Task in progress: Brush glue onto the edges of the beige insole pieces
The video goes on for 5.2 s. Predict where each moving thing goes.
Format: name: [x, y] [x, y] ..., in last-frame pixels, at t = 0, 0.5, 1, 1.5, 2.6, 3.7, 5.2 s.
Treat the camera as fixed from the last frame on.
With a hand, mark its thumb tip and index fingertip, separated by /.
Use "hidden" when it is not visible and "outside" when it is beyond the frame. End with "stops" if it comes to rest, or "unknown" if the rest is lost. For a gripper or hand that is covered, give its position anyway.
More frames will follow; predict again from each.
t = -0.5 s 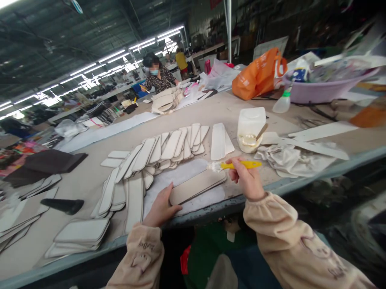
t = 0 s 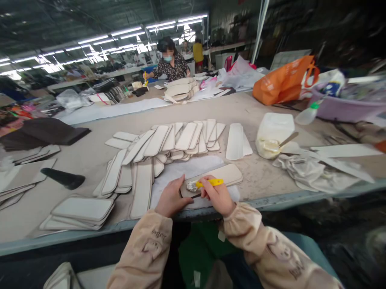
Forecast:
yellow-handled glue brush: [205, 184] [241, 176] [203, 200] [212, 198] [229, 181] [202, 194] [333, 165]
left hand: [192, 200]/[185, 176] [191, 199]/[184, 176] [190, 197]/[183, 175] [191, 198]/[184, 175] [191, 198]/[183, 176] [191, 197]/[182, 175] [225, 163]/[219, 160]
right hand: [203, 179]/[200, 184] [235, 174]/[236, 174] [200, 197]/[198, 197] [208, 195]/[205, 195] [223, 180]/[222, 179] [200, 193]/[197, 190] [339, 158]/[318, 158]

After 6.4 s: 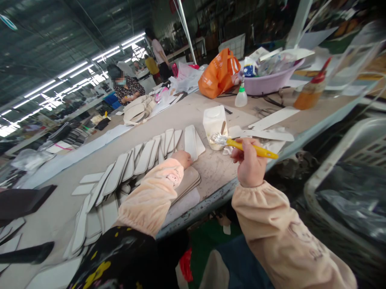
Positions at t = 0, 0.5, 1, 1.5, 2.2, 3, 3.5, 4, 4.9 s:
yellow-handled glue brush: [244, 146] [235, 149] [227, 150] [201, 162] [194, 173] [195, 173] [174, 191] [193, 175] [187, 168]
beige insole piece: [185, 181] [185, 181] [185, 181] [185, 181] [185, 181] [185, 181] [185, 181] [185, 181] [176, 187]
thin white insert strip: [191, 142] [190, 143] [179, 142] [172, 179] [176, 189] [175, 191] [172, 194] [174, 192] [172, 188]
left hand: [193, 161]/[190, 161] [193, 162]/[190, 161] [162, 154]/[164, 154] [138, 205]/[140, 208] [150, 210]/[151, 216] [150, 210]/[150, 216] [151, 209]/[150, 219] [151, 209]/[150, 215] [145, 205]/[143, 198]
right hand: [248, 140]/[239, 143] [234, 143]/[228, 146] [220, 151]/[218, 144] [191, 166]/[197, 163] [190, 177]/[190, 172] [192, 178]/[191, 173] [174, 196]/[172, 196] [188, 182]/[188, 177] [175, 177]/[185, 168]

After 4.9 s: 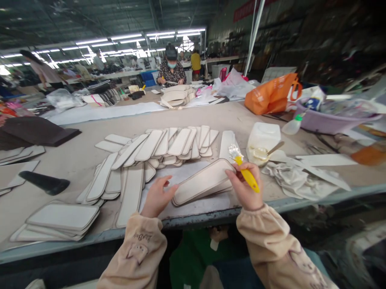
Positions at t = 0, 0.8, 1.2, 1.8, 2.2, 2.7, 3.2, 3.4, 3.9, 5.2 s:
yellow-handled glue brush: [245, 170] [269, 161] [267, 163] [268, 163] [267, 165] [271, 166] [262, 166] [271, 166] [278, 166] [290, 152]
beige insole piece: [203, 181] [229, 194] [232, 194] [230, 197] [235, 197] [234, 201] [227, 202] [201, 172] [160, 140] [148, 146]
thin white insert strip: [203, 181] [231, 194] [233, 195] [231, 197] [236, 198] [235, 201] [227, 203] [200, 172] [160, 140] [148, 145]
left hand: [178, 186]/[173, 178] [224, 210]/[226, 208] [227, 227]/[228, 220] [225, 225]/[227, 225] [227, 219]/[234, 226] [231, 217]/[233, 224] [222, 210]/[223, 209] [199, 175]/[200, 175] [179, 138]/[171, 138] [179, 202]/[179, 181]
right hand: [228, 173]/[240, 169] [252, 160]/[263, 160] [252, 162]/[262, 162] [252, 162]/[262, 163] [255, 162]/[262, 165] [255, 163]/[265, 165] [247, 166]/[257, 164] [254, 165]/[265, 163] [263, 166]/[269, 163] [288, 148]/[279, 154]

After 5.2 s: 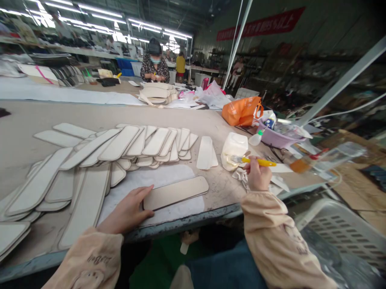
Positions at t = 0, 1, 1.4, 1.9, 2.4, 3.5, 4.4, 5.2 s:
yellow-handled glue brush: [255, 161] [249, 161] [260, 168] [182, 194] [182, 192] [175, 203] [216, 187] [184, 207]
right hand: [253, 157]/[246, 162] [247, 156]/[244, 161] [260, 163]/[253, 165] [179, 191]/[177, 193] [178, 189]/[176, 193] [173, 201]/[170, 203] [211, 185]/[211, 183] [180, 205]/[177, 201]

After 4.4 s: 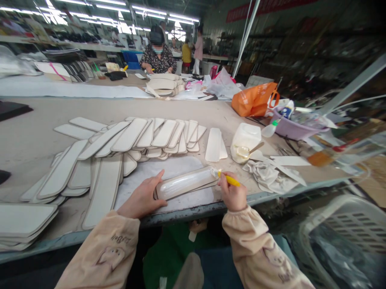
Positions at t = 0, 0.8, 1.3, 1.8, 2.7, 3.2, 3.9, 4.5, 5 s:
yellow-handled glue brush: [226, 178] [195, 196] [215, 189] [207, 189] [187, 196] [205, 185] [195, 194] [212, 184] [209, 185]
right hand: [222, 176]/[221, 174] [190, 195]/[187, 191] [211, 187]/[211, 185] [201, 189]/[199, 187] [184, 196]/[182, 191] [200, 185]/[201, 181] [192, 193]/[191, 191] [207, 183]/[206, 181] [205, 183]/[203, 180]

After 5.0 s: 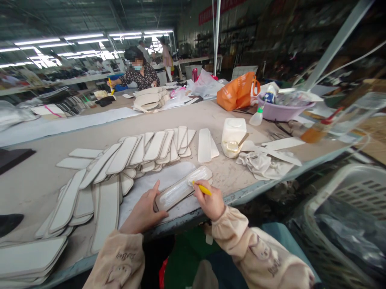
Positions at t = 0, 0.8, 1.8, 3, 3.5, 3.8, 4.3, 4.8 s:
yellow-handled glue brush: [200, 187] [180, 204] [270, 156] [228, 159] [208, 165] stops
thin white insert strip: [204, 145] [204, 145] [205, 143] [186, 184] [183, 187] stops
left hand: [165, 211]/[159, 181] [166, 214]/[158, 181] [208, 161]/[202, 158] [165, 197]/[164, 195] [164, 202]/[159, 211] [162, 203]/[156, 210] [162, 212]/[166, 209] [161, 207]/[163, 202]
right hand: [196, 186]/[194, 184] [175, 205]/[173, 201] [284, 152]/[271, 154] [219, 164]/[221, 158] [204, 168]/[202, 163] stops

